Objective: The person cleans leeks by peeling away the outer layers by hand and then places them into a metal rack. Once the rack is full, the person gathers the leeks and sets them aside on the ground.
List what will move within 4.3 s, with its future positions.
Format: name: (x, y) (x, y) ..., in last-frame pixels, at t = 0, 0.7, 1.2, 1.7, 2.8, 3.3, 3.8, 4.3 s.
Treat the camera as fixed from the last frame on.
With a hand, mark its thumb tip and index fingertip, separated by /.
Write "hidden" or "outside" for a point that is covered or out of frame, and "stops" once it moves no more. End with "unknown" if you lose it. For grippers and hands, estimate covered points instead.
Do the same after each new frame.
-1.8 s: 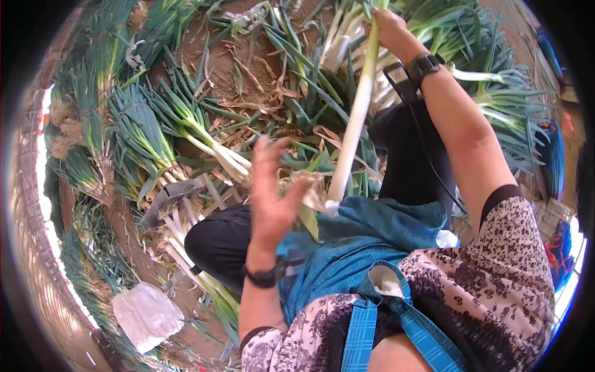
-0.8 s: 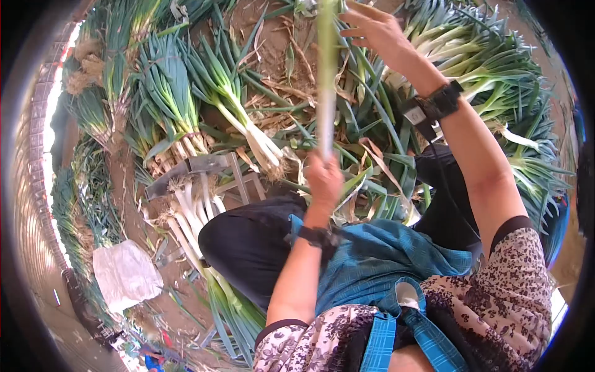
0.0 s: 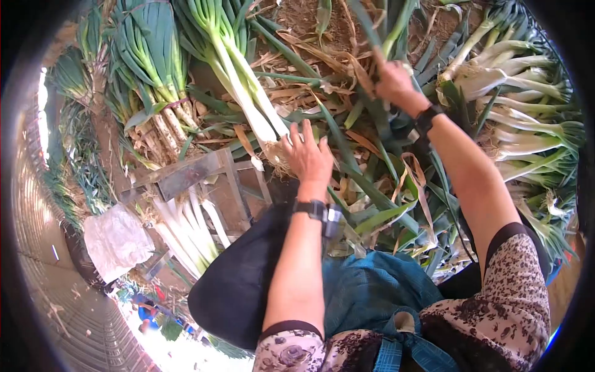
large bunch of leek leaves and peelings: (377, 139) (369, 142) (373, 143) (380, 144) (365, 170) (369, 183) (357, 187) (360, 182)
left hand: (324, 141)/(307, 124) (335, 197)/(304, 197) (345, 138)/(339, 119) (314, 157)/(312, 147) (354, 203)/(365, 204) (341, 220)/(353, 221) (346, 182)/(351, 179) (352, 177)/(332, 173)
right hand: (378, 81)/(379, 47) (350, 124)/(336, 111) (383, 133)/(371, 117) (402, 138)/(390, 125) (391, 168)/(380, 147) (393, 168)/(391, 145) (358, 188)/(359, 178) (451, 247)/(449, 252)

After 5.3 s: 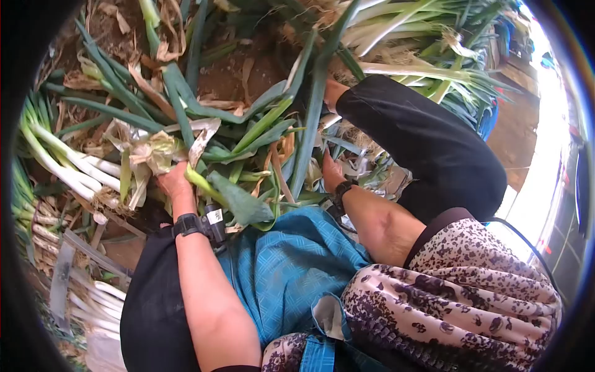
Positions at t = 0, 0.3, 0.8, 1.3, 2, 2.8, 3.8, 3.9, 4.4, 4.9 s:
large bunch of leek leaves and peelings: (209, 144) (211, 153) (216, 148) (222, 139) hidden hidden hidden hidden hidden hidden
leek offcut with loose leaves: hidden hidden hidden hidden hidden hidden outside outside (151, 33) (105, 99)
left hand: (183, 158)/(169, 156) (187, 159)/(170, 158) (189, 173)/(179, 164) (193, 179)/(188, 167) unknown
right hand: (315, 160)/(326, 152) (333, 153)/(330, 164) (263, 146)/(257, 160) (256, 168)/(246, 182) unknown

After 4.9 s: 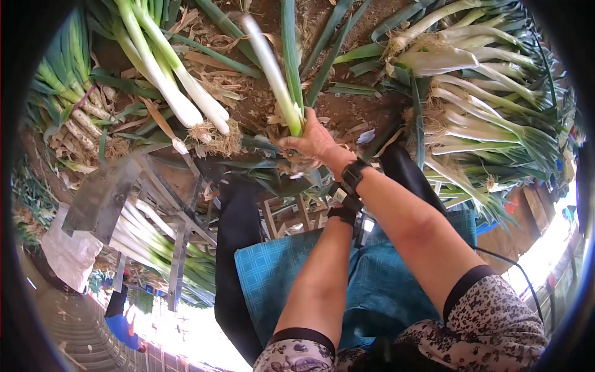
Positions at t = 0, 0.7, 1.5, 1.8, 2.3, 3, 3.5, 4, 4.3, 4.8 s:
metal rack: (139, 209) (139, 209) (139, 209) (139, 209) (139, 209) (139, 209) (139, 209) (139, 209) (139, 209) (164, 256)
left hand: (362, 161)/(349, 152) (443, 304)/(424, 264) (381, 298)/(364, 282) (336, 276)/(315, 257) (256, 325)/(229, 332) (245, 324)/(247, 325) (246, 222)/(241, 215) (244, 191)/(241, 189) (250, 239)/(248, 234) (230, 312)/(235, 307)

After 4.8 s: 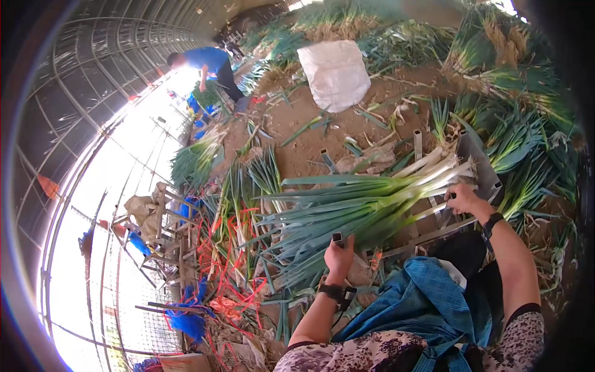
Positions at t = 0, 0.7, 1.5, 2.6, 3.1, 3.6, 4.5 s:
metal rack: (428, 200) (427, 205) (425, 213) (440, 206) stops
left hand: (352, 237)/(342, 242) (351, 231)/(343, 238) (350, 230)/(344, 235) (215, 273)/(194, 255) unknown
right hand: (449, 206)/(448, 202) (482, 242)/(482, 235) (462, 244)/(465, 237) (473, 256)/(483, 237) (473, 262)/(483, 242) unknown

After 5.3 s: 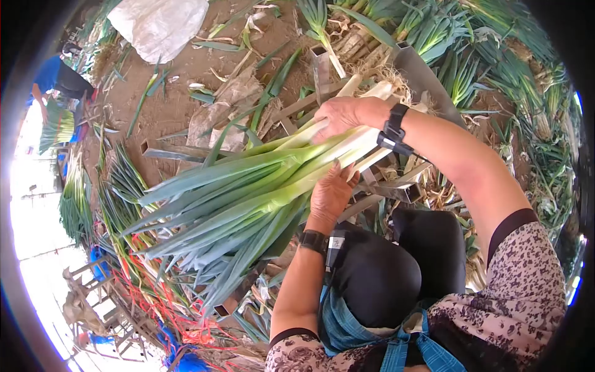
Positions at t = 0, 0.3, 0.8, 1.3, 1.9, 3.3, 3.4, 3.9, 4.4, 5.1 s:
thick bunch of peeled leeks: (297, 167) (299, 168) (345, 173) (459, 163) (470, 171) (460, 167) stops
small bunch of peeled leeks: hidden hidden hidden hidden (308, 142) (308, 142) (302, 154) (309, 144) (384, 203) (482, 176)
left hand: (333, 160)/(340, 152) (318, 162)/(333, 149) (302, 219)/(324, 178) (497, 223)/(489, 179) (372, 186)/(366, 172) (318, 197)/(297, 166) (313, 194)/(295, 167) (315, 193)/(299, 179) (354, 231)/(352, 145) (302, 170)/(292, 154)
right hand: (318, 145)/(320, 122) (341, 162)/(328, 126) (390, 203)/(394, 190) (504, 236)/(517, 196) (474, 185)/(463, 181) (370, 137)/(356, 114) (367, 132)/(350, 111) (385, 120)/(378, 110) (491, 200)/(501, 189) (467, 197)/(471, 199)

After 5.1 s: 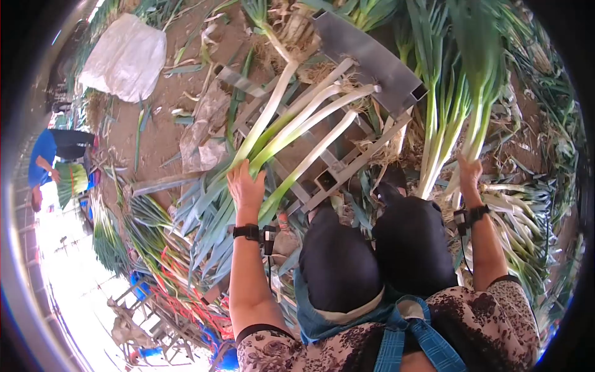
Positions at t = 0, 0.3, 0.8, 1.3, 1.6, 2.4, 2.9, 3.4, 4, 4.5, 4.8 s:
small bunch of peeled leeks: (477, 126) (455, 136) (461, 139) (466, 142) (466, 142) (466, 142) (466, 142) (466, 142) (466, 142) (466, 142) hidden
peeled leek with a long splayed leaf: (265, 144) (269, 142) (307, 103) (469, 118) (439, 125) (437, 110) (472, 133) (502, 234) (507, 222) (348, 318) (178, 343)
left hand: (259, 170)/(246, 158) (253, 172)/(248, 163) (254, 124)/(251, 86) (297, 197)/(293, 192) (292, 186)/(288, 178) (277, 193)/(271, 180) (272, 155)/(269, 137) (505, 149)/(485, 155) (532, 167)/(512, 147) (160, 332)/(164, 270) (137, 344)/(124, 317)
right hand: (459, 155)/(465, 155) (445, 161)/(453, 163) (422, 102)/(427, 67) (459, 155)/(456, 162) (439, 146)/(449, 133) (408, 101)/(412, 107) (476, 191)/(471, 191) (478, 350)/(485, 330) (502, 263)/(516, 253) (477, 281)/(492, 271) (326, 317)/(300, 317)

